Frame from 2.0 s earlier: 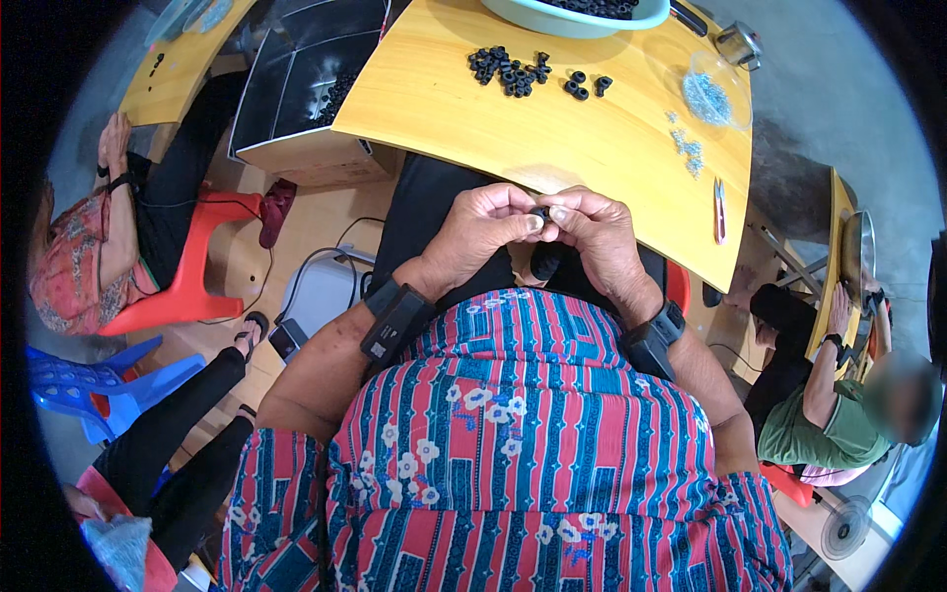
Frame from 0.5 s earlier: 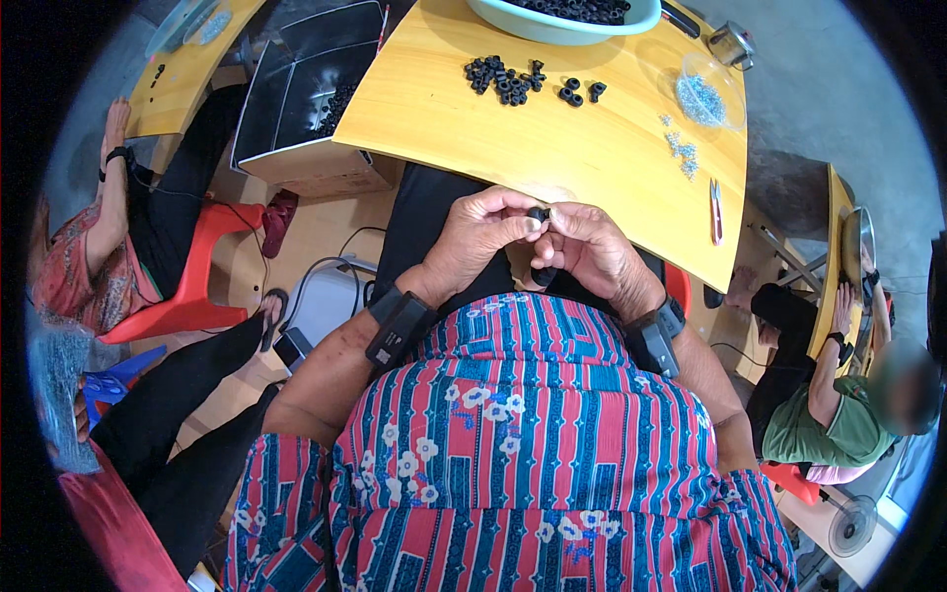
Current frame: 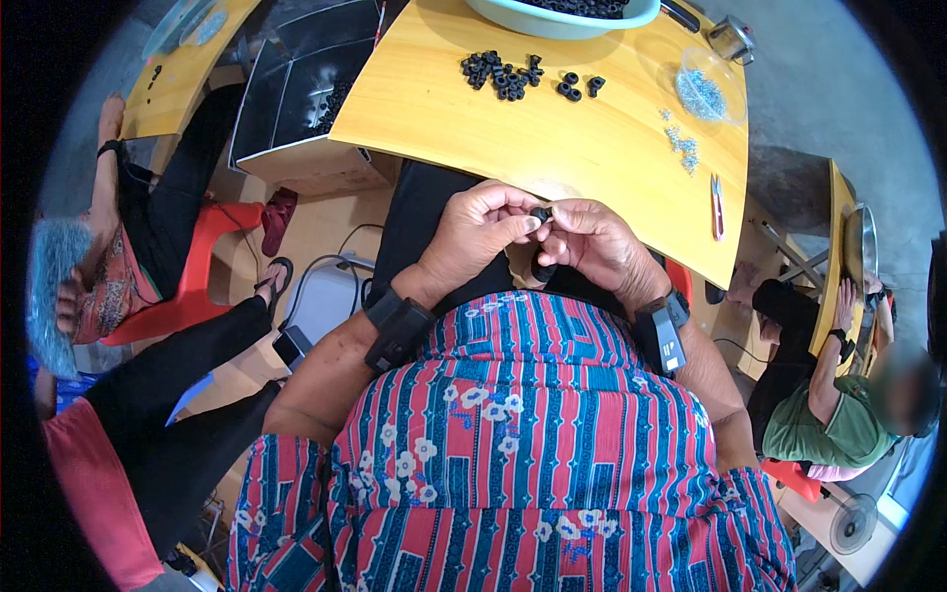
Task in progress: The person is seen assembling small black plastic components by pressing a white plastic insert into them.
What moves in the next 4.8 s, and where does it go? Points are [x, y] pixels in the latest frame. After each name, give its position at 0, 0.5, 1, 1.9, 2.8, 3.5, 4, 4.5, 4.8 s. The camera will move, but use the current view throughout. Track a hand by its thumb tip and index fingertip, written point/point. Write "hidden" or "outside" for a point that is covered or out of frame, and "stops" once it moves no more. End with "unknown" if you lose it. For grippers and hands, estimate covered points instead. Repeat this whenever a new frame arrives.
left hand: [531, 220]/[538, 206] [529, 219]/[537, 209] [529, 215]/[536, 205] [541, 241]/[548, 195] [545, 240]/[550, 202] [541, 237]/[547, 200] [540, 232]/[547, 195] [530, 218]/[539, 198] [532, 219]/[538, 204]
right hand: [559, 206]/[540, 224] [555, 208]/[534, 224] [556, 207]/[529, 217] [546, 236]/[536, 211] [544, 237]/[536, 207] [545, 227]/[536, 203] [539, 223]/[533, 203] [556, 194]/[535, 215] [558, 197]/[533, 216]

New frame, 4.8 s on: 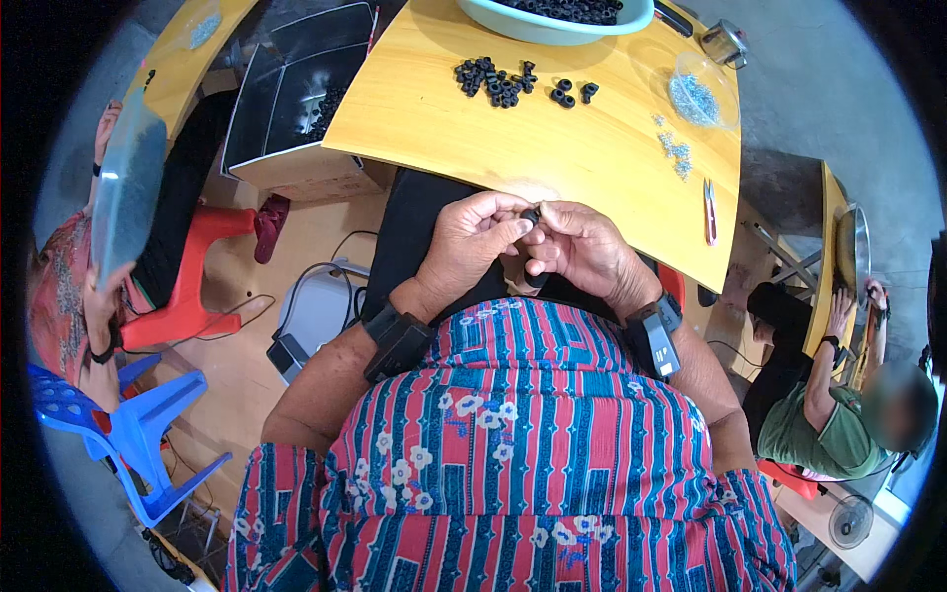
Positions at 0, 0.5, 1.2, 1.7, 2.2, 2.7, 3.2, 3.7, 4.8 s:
black plastic cord-lock assembly: [530, 216] [530, 224] [534, 227] [530, 228] [529, 227] [526, 226] [530, 219] [701, 251] hidden
left hand: [525, 224]/[531, 210] [526, 232]/[533, 216] [527, 237]/[537, 215] [538, 241]/[547, 209] [537, 243]/[545, 210] [536, 236]/[542, 211] [532, 229]/[543, 204] [511, 217]/[525, 205] [535, 245]/[554, 222]
right hand: [550, 202]/[526, 221] [549, 206]/[528, 231] [547, 219]/[527, 233] [537, 239]/[528, 222] [537, 240]/[531, 217] [539, 234]/[529, 220] [539, 227]/[530, 217] [717, 257]/[690, 248] [603, 153]/[604, 132]

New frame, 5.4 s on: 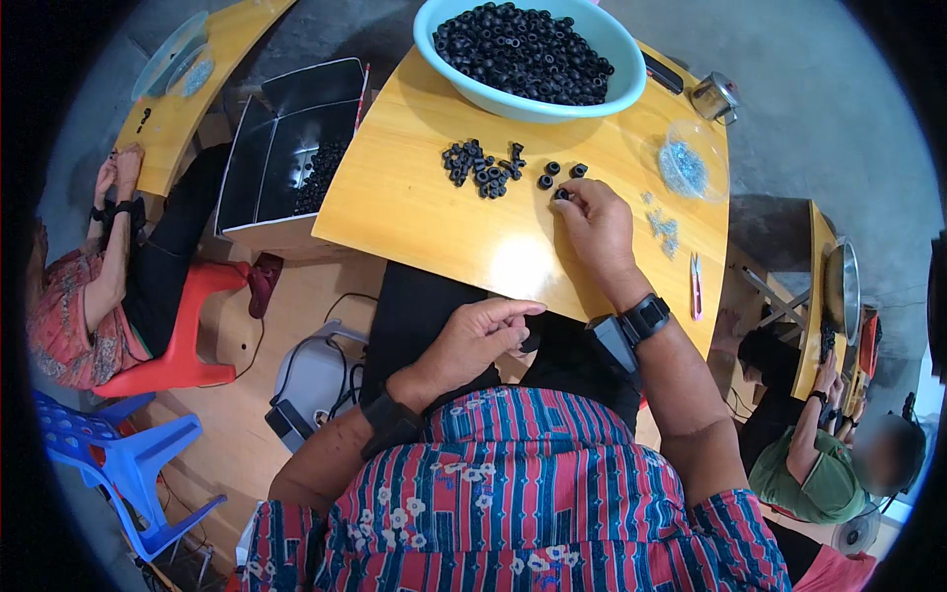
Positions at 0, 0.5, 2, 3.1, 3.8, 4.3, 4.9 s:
round black plastic shell: [561, 194] [542, 279] [508, 311] [507, 308] [516, 301] [515, 299] [510, 295]
small silvery spring: hidden hidden hidden hidden [546, 276] [524, 284] [513, 290]
left hand: [524, 331]/[538, 311] [508, 301]/[525, 289] [499, 313]/[506, 311] [498, 312]/[506, 306] [507, 301]/[518, 296] [510, 299]/[517, 296] [507, 293]/[515, 289]
right hand: [561, 205]/[566, 189] [547, 284]/[536, 268] [633, 213]/[634, 208] [620, 220]/[616, 216] [555, 274]/[553, 269] [540, 287]/[535, 279] [536, 292]/[523, 282]

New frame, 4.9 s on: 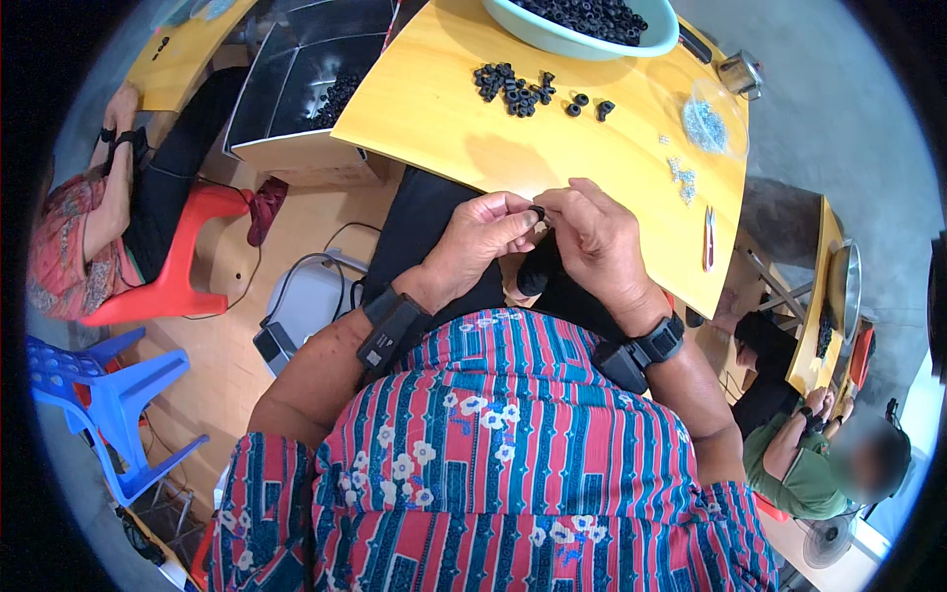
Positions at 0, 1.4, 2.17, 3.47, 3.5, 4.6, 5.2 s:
small black plastic plunger: [601, 115] [601, 119] [569, 189] [559, 222] [559, 221] [560, 219] [566, 211]
right hand: [562, 216]/[551, 202] [603, 131]/[616, 131] [574, 192]/[581, 187] [565, 224]/[559, 223] [566, 224]/[559, 223] [559, 228]/[557, 216] [569, 211]/[559, 199]

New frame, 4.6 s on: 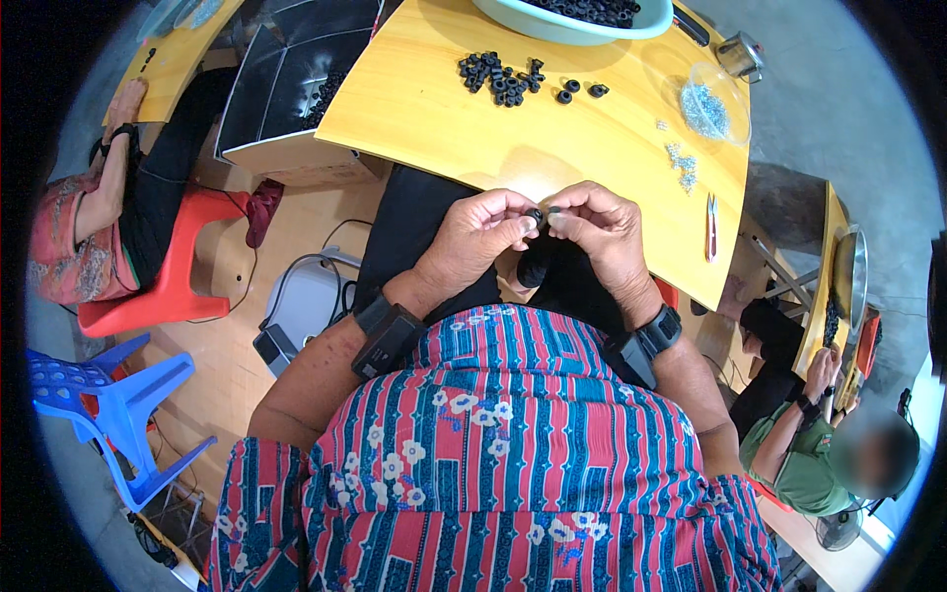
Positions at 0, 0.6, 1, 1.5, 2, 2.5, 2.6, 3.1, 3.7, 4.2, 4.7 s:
right hand: [554, 221]/[552, 209] [564, 203]/[553, 190] [557, 205]/[543, 197] [554, 206]/[541, 196] stops

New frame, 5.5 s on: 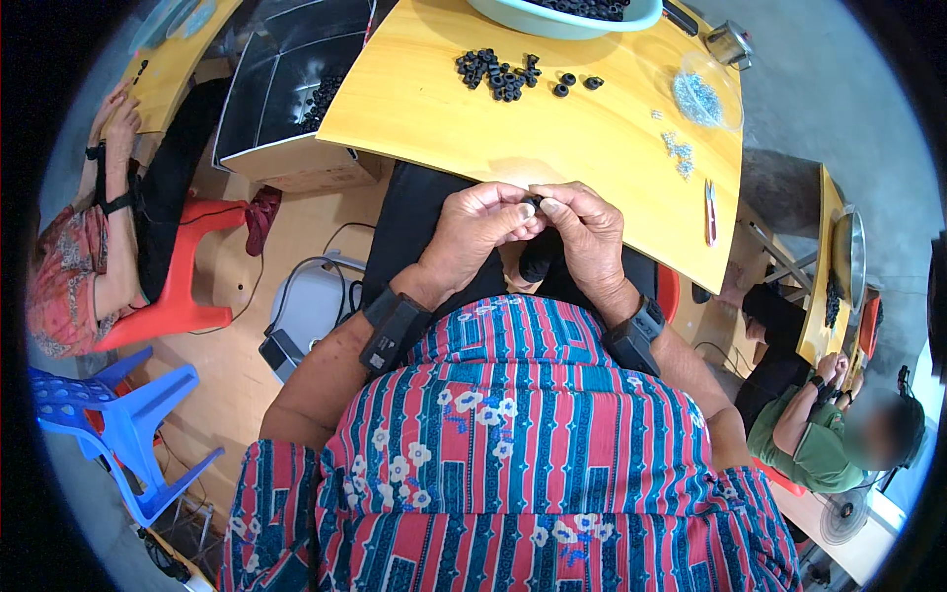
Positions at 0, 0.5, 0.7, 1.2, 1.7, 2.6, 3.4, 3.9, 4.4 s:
right hand: [547, 205]/[536, 193] [547, 205]/[538, 192] [547, 207]/[538, 191] [530, 219]/[539, 185] [533, 217]/[539, 182] [545, 207]/[536, 186] [531, 217]/[535, 182] [528, 221]/[534, 187] unknown

